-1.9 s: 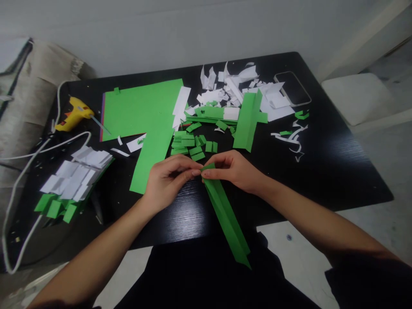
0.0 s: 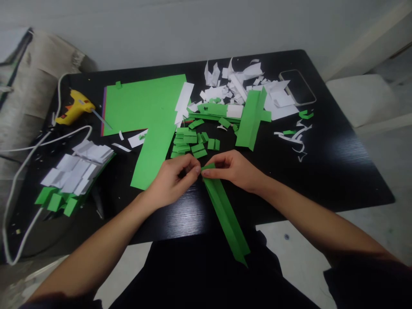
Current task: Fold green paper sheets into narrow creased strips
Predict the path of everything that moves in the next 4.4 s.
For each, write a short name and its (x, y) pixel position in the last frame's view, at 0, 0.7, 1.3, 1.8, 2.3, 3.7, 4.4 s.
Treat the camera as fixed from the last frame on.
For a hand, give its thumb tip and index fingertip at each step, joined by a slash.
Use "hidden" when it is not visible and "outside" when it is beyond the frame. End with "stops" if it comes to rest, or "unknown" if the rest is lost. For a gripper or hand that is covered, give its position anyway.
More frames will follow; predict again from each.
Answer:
long creased green paper strip: (224, 211) (223, 213) (227, 211) (227, 211) (221, 208) (221, 190) (215, 182)
left hand: (199, 168)/(197, 175) (196, 161)/(196, 171) (202, 169)/(204, 166) (202, 170)/(203, 166) (201, 169)/(197, 175) (190, 155)/(187, 164) (191, 153)/(182, 167)
right hand: (200, 176)/(202, 174) (201, 171)/(203, 171) (203, 171)/(204, 171) (202, 170)/(203, 171) (199, 169)/(209, 176) (198, 174)/(200, 182) (197, 174)/(201, 183)

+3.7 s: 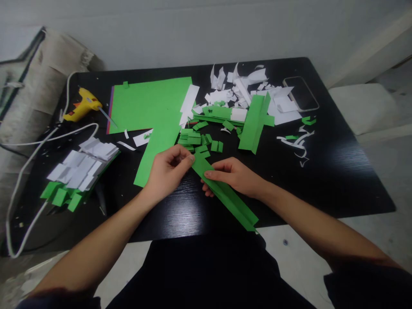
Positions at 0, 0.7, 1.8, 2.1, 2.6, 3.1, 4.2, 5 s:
long creased green paper strip: (223, 191) (218, 183) (211, 172) (208, 167) (205, 167) (202, 164) (189, 157) (188, 198)
left hand: (194, 156)/(191, 164) (196, 153)/(186, 167) (200, 161)/(194, 173) (199, 158)/(194, 169) (204, 163)/(199, 174) (200, 161)/(197, 170) (205, 163)/(201, 170) (183, 145)/(188, 141)
right hand: (202, 174)/(203, 183) (202, 174)/(204, 184) (201, 172)/(207, 180) (204, 169)/(207, 179) (203, 170)/(205, 179) (203, 172)/(206, 179) (203, 171)/(208, 179) (211, 173)/(214, 171)

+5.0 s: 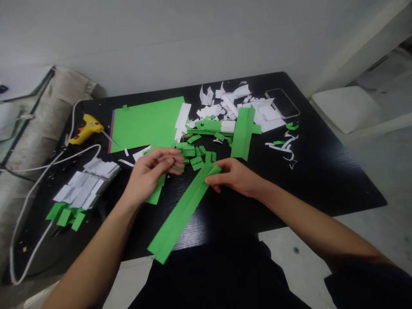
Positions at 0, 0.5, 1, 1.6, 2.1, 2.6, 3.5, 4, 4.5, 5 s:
long creased green paper strip: (185, 209) (186, 215) (182, 211) (185, 215) (183, 215) (182, 215) (184, 218) (189, 211) stops
left hand: (178, 159)/(183, 155) (207, 189)/(199, 187) (200, 176)/(191, 182) (200, 176)/(197, 183) (201, 178)/(198, 184) (202, 178)/(198, 185) (201, 178)/(195, 186) (203, 176)/(190, 188) (203, 178)/(186, 187) (207, 181)/(197, 190)
right hand: (204, 182)/(208, 181) (198, 200)/(204, 196) (200, 181)/(202, 183) (201, 182)/(200, 175) (200, 185)/(201, 177) (200, 185)/(201, 178) (200, 180)/(203, 179) (201, 178)/(206, 178) (203, 172)/(209, 175) (199, 177)/(206, 178)

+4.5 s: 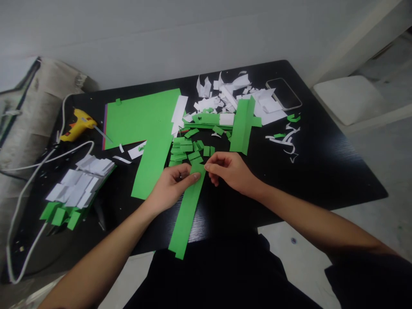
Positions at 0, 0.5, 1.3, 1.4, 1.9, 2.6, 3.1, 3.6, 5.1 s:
long creased green paper strip: (188, 209) (187, 210) (193, 191) (194, 190) (195, 180) (196, 176) (196, 176) (196, 174) (202, 158)
left hand: (202, 173)/(184, 183) (205, 176)/(196, 186) (202, 178)/(190, 187) (202, 177)/(193, 187) (203, 176)/(190, 186) (202, 174)/(186, 184) (203, 174)/(187, 185) (203, 175)/(197, 184) (202, 177)/(195, 186)
right hand: (201, 167)/(207, 170) (197, 172)/(205, 174) (199, 170)/(204, 171) (197, 177)/(203, 178) (196, 176)/(203, 178) (195, 173)/(208, 181) (198, 172)/(208, 182) (199, 170)/(208, 180) (202, 164)/(209, 177)

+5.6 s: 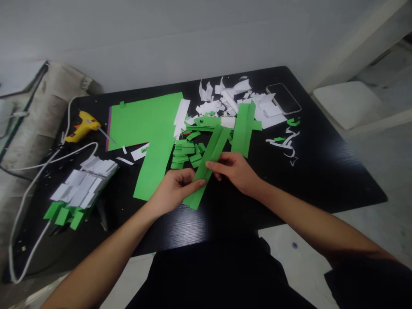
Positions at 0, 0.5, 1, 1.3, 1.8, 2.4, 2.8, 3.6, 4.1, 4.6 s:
long creased green paper strip: (207, 165) (209, 169) (216, 162) (194, 144) (192, 170) (203, 181) (205, 181) (214, 194) (179, 168) (171, 162)
left hand: (205, 181)/(191, 190) (207, 185)/(189, 192) (207, 188)/(195, 196) (170, 152)/(167, 159) (175, 157)/(173, 160) (198, 173)/(193, 182) (180, 160)/(179, 164) (187, 164)/(186, 168) (145, 145)/(142, 146) (132, 138)/(128, 145)
right hand: (204, 165)/(210, 171) (221, 142)/(234, 152) (233, 130)/(243, 141) (233, 134)/(239, 141) (202, 184)/(209, 184) (198, 182)/(208, 184) (197, 183)/(209, 185) (197, 181)/(210, 184) (197, 186)/(207, 188) (200, 184)/(209, 182)

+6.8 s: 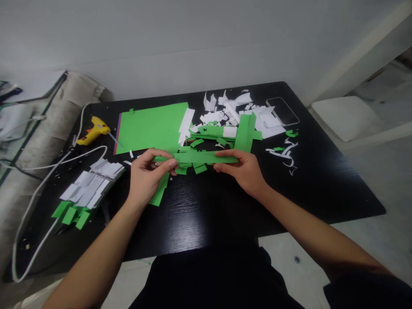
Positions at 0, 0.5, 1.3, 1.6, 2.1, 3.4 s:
long creased green paper strip: (196, 158) (195, 158) (190, 169) (205, 188) (207, 197) (185, 218)
left hand: (176, 161)/(171, 158) (173, 156)/(171, 161) (174, 154)/(161, 152) (196, 171)/(185, 158) (197, 167)/(193, 176) (201, 179)/(196, 190)
right hand: (214, 168)/(215, 155) (217, 158)/(216, 158) (207, 183)/(210, 169) (197, 194)/(196, 182) (197, 195)/(199, 186) (203, 185)/(204, 178)

